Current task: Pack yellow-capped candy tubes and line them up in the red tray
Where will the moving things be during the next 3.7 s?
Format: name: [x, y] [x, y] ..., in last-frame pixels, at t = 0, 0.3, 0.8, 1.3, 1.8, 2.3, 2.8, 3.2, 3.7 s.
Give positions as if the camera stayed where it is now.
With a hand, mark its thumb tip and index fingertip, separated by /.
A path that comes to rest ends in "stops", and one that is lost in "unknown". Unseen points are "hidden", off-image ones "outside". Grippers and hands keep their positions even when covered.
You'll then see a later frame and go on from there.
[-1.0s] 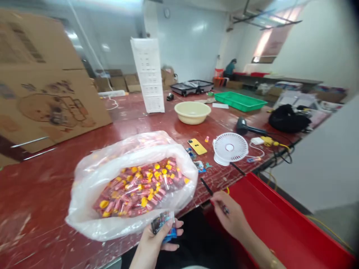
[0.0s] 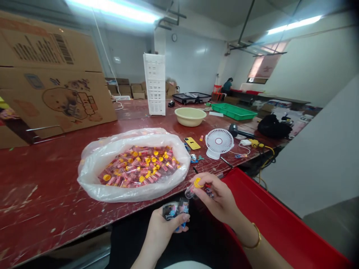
stack of blue printed sleeves: [175, 214] [178, 229] [181, 221] [185, 225] [186, 228] [184, 229] [180, 216] [180, 215] [182, 217]
yellow-capped candy tube: [194, 188] [192, 208] [195, 200] [206, 219] [216, 204] [192, 213] [194, 218] stops
left hand: [190, 213]/[184, 212] [194, 223]/[192, 223] [189, 207]/[194, 210] [195, 213]/[199, 220] [204, 231]/[198, 227] [195, 216]/[197, 219] [194, 217]/[195, 217] [195, 218]/[196, 218] [198, 220]/[196, 218]
right hand: [197, 190]/[199, 188] [194, 197]/[197, 195] [199, 193]/[201, 192] [192, 211]/[201, 208] [209, 188]/[217, 196] [194, 200]/[194, 205] [190, 237]/[193, 209] [188, 242]/[195, 213] [206, 201]/[205, 206]

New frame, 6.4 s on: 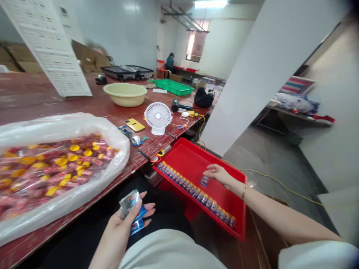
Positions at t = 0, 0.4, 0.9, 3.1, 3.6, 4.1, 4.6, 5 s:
stack of blue printed sleeves: [132, 211] [136, 215] [140, 219] outside outside [65, 259] [69, 258] [70, 259]
yellow-capped candy tube: [205, 179] [221, 209] hidden hidden hidden hidden hidden hidden
yellow-capped candy tube: hidden hidden hidden [46, 229] [63, 233] [86, 221] [102, 222] [101, 200]
left hand: [144, 201]/[145, 195] [147, 204]/[149, 199] [150, 204]/[150, 207] outside [74, 249]/[85, 241] [80, 231]/[96, 237] [76, 233]/[99, 235] [97, 243]/[100, 236]
right hand: [203, 175]/[207, 170] [219, 203]/[220, 206] [152, 248]/[136, 198] [56, 235]/[68, 211] [61, 228]/[74, 210] [87, 209]/[99, 199] [77, 240]/[98, 214] [94, 183]/[108, 186]

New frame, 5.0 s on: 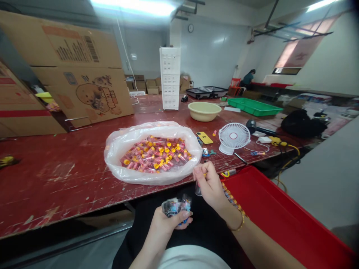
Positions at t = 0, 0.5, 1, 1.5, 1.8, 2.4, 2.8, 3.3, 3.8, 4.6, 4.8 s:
stack of blue printed sleeves: [174, 208] [177, 210] [176, 202] [177, 201] [177, 202] [183, 202] [196, 204] [193, 196] [169, 198] [169, 194] [168, 189]
yellow-capped candy tube: [199, 184] [185, 195] [187, 204] [189, 207] [189, 207] [202, 202] outside outside hidden hidden hidden
left hand: [191, 211]/[187, 208] [186, 198]/[189, 201] [190, 202]/[190, 202] [192, 200]/[191, 202] [193, 200]/[192, 201] [188, 195]/[194, 197] [206, 204]/[205, 198] [207, 204]/[202, 198] [177, 191]/[179, 194] [176, 188]/[180, 191] [179, 183]/[179, 187]
right hand: [197, 170]/[203, 176] [185, 178]/[189, 183] [183, 224]/[185, 197] [186, 222]/[188, 197] [185, 220]/[188, 197] [209, 197]/[211, 195] [323, 252]/[331, 261] outside [173, 164]/[171, 161] [188, 163]/[187, 166] [191, 167]/[192, 165]

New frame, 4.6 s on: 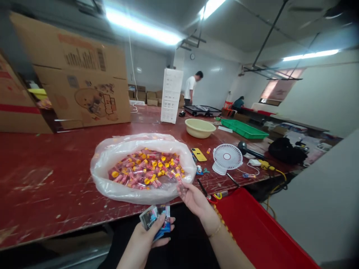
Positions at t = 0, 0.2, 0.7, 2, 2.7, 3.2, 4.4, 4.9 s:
stack of blue printed sleeves: [156, 220] [156, 214] [166, 179] [172, 162] [189, 177] [196, 193] [160, 163] [163, 164]
yellow-capped candy tube: [181, 185] [183, 191] [190, 163] [183, 164] [205, 178] hidden hidden hidden
yellow-capped candy tube: hidden hidden hidden hidden hidden hidden [173, 157] [174, 147]
left hand: [165, 214]/[169, 217] [169, 207]/[168, 211] [178, 176]/[172, 179] [182, 161]/[183, 164] [198, 172]/[197, 176] [208, 196]/[203, 196] [169, 162]/[167, 169] [173, 166]/[168, 169]
right hand: [181, 183]/[179, 186] [183, 188]/[184, 185] [193, 164]/[199, 164] [177, 174]/[185, 159] [217, 172]/[217, 175] unknown

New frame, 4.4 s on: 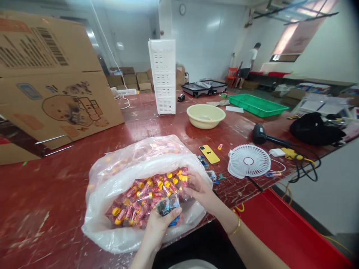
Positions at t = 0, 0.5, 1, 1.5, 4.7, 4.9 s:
stack of blue printed sleeves: [169, 208] [173, 209] [178, 214] [178, 209] [215, 241] [188, 223]
yellow-capped candy tube: [184, 187] [185, 187] [186, 192] [196, 196] hidden hidden
left hand: [181, 206]/[179, 213] [187, 212]/[181, 215] [186, 203]/[187, 209] [184, 198]/[188, 204] [225, 241]/[217, 229] [200, 221]/[196, 217]
right hand: [185, 188]/[185, 174] [188, 192]/[187, 182] [187, 192]/[191, 185] [187, 198]/[195, 193] outside/[322, 267] [230, 212]/[225, 210]

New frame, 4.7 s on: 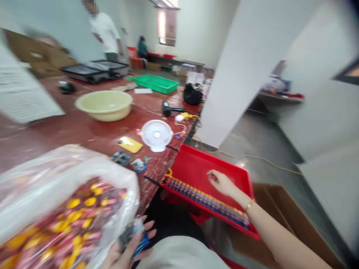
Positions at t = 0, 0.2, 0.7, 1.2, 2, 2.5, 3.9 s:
stack of blue printed sleeves: [134, 238] [91, 257] outside [57, 259] [60, 248] [65, 247] [80, 265]
yellow-capped candy tube: hidden hidden [92, 209] [58, 215] [69, 239] [84, 227] hidden
left hand: [139, 230]/[139, 221] [103, 241]/[108, 236] [54, 251]/[68, 244] [75, 238]/[84, 244] [66, 226]/[84, 219] [78, 228]/[87, 224] [89, 246]/[95, 234]
right hand: [209, 181]/[207, 177] [145, 195]/[140, 197] [93, 213]/[89, 200] [66, 213]/[66, 202] outside/[64, 229] [88, 245]/[79, 218] unknown

